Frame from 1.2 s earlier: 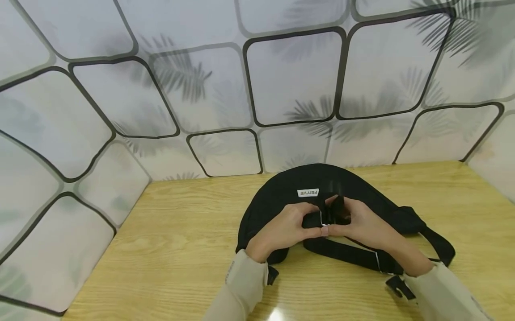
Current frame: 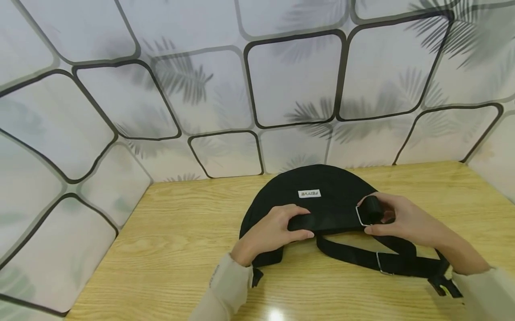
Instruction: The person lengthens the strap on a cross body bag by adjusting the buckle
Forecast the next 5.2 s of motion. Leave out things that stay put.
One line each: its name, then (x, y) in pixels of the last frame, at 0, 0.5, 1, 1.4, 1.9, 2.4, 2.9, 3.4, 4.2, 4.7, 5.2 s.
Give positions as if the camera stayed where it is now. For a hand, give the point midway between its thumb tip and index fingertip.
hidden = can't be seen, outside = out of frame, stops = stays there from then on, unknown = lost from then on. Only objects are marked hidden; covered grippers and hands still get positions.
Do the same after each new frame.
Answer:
left hand: (312, 223) (303, 226) (294, 229) (284, 232) (280, 237) (293, 235) (324, 228) (343, 229) (344, 242) (318, 247) (293, 253)
right hand: (360, 217) (379, 217) (391, 226) (404, 227) (410, 233) (417, 237) (426, 244) (427, 246) (415, 259) (415, 254) (428, 245)

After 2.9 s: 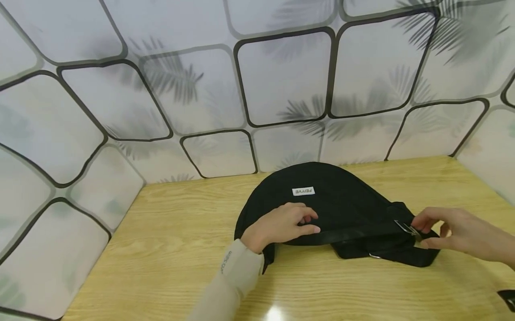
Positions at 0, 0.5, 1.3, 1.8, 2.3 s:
left hand: (318, 224) (336, 225) (338, 239) (312, 244) (287, 251)
right hand: (417, 237) (418, 240) (407, 253) (406, 247) (419, 239)

